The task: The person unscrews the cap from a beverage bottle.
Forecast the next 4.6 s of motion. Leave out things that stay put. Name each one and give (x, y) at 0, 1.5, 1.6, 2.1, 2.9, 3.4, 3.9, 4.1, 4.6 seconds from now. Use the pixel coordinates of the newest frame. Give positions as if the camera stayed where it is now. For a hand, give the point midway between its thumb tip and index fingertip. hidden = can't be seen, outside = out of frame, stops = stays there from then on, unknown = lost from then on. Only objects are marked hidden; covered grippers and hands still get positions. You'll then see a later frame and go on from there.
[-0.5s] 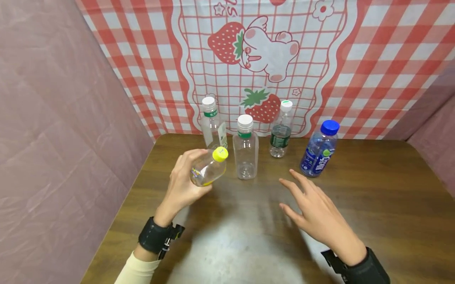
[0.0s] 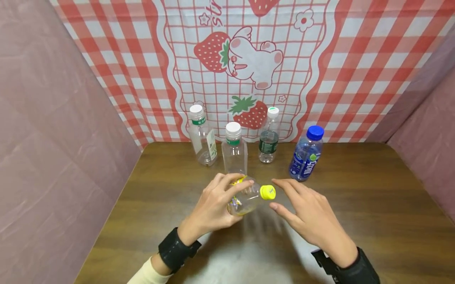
yellow-label plastic bottle: (242, 198) (248, 206) (247, 208) (249, 208) (248, 204) (247, 205) (247, 203) stops
yellow bottle cap: (268, 192) (281, 196) (281, 197) (278, 199) (281, 193) (279, 193) (278, 195) (276, 194) (275, 191)
left hand: (252, 197) (261, 206) (262, 208) (263, 208) (263, 206) (262, 204) (261, 203) stops
right hand: (275, 192) (284, 199) (284, 200) (288, 198) (281, 197) (282, 189) (291, 195) (289, 195) (280, 193)

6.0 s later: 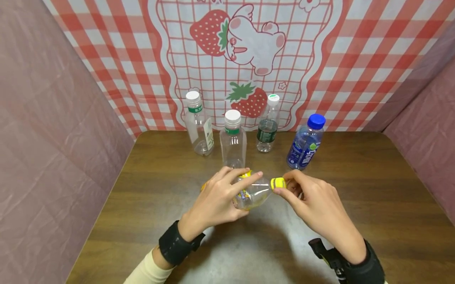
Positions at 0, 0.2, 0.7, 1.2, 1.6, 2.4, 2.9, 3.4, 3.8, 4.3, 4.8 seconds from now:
yellow bottle cap: (279, 184) (281, 185) (281, 184) (284, 186) (282, 187) (282, 185) (281, 184) (317, 180) (370, 184) (374, 192) (376, 193)
right hand: (283, 186) (282, 186) (284, 183) (288, 191) (283, 189) (286, 187) (282, 186) (315, 180) (367, 181) (374, 190) (360, 182)

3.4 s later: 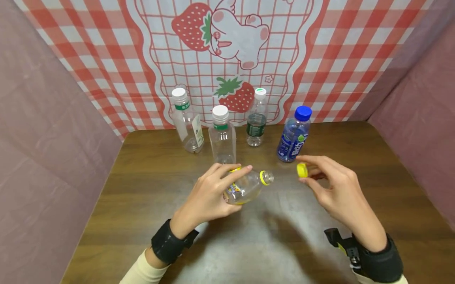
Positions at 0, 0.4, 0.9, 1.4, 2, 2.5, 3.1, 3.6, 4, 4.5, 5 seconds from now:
yellow-label plastic bottle: (240, 188) (239, 189) (241, 189) (240, 188) (234, 184) (190, 174) (149, 137) (149, 132) (151, 133) stops
yellow bottle cap: (302, 170) (355, 173) (359, 180) stops
left hand: (250, 187) (251, 187) (252, 188) (251, 188) (244, 181) (193, 165) (148, 126) (150, 122) (152, 124) (150, 126) (177, 135)
right hand: (302, 171) (353, 170) (360, 178) (346, 172) (273, 180) (271, 182) (267, 186) stops

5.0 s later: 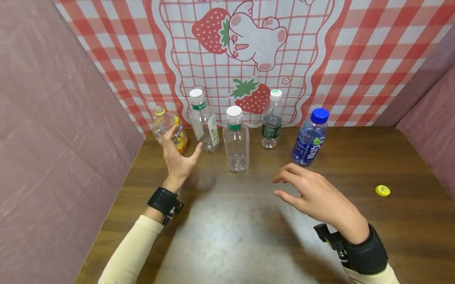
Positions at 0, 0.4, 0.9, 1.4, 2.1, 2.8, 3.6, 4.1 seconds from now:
clear bottle with green neck band and white label: (204, 125) (204, 125) (205, 124) (201, 128) (207, 169) (246, 186) (255, 194) (256, 197)
white bottle cap: (196, 94) (196, 94) (197, 95) (193, 98) (215, 150) (287, 172) (299, 179) (299, 179)
left hand: (192, 134) (205, 117) (208, 112) (206, 115) (218, 163) (268, 185) (280, 192) (277, 196)
right hand: (278, 190) (281, 189) (281, 190) (280, 190) (281, 187) (292, 170) (306, 180) (301, 181)

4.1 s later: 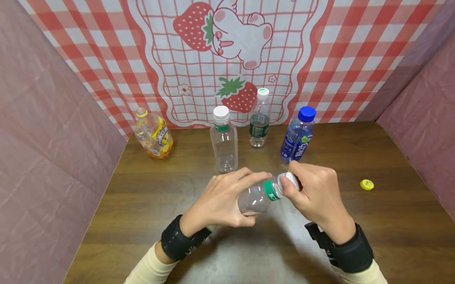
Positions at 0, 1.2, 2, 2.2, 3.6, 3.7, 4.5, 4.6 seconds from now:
clear bottle with green neck band and white label: (246, 200) (238, 189) stops
white bottle cap: (291, 181) (281, 173) stops
left hand: (268, 197) (260, 186) (262, 188) (263, 188) (261, 186) stops
right hand: (292, 182) (282, 175) (288, 173) (288, 176) (285, 173) stops

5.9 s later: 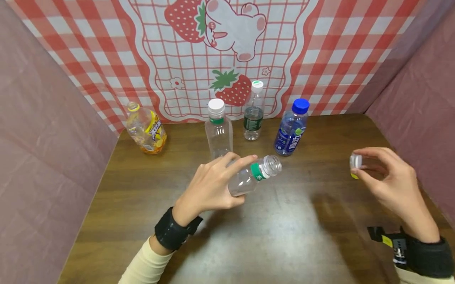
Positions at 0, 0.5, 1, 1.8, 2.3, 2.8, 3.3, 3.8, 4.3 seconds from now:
clear bottle with green neck band and white label: (237, 181) (236, 181) (235, 180) (234, 179) (226, 172) (181, 149) (182, 119) (186, 115) (186, 114)
white bottle cap: (356, 162) (382, 176) (375, 178) stops
left hand: (255, 177) (255, 176) (253, 177) (252, 175) (240, 166) (190, 137) (187, 110) (190, 106) (188, 109)
right hand: (357, 163) (382, 174) (372, 176) (347, 169) (272, 158) (265, 165) stops

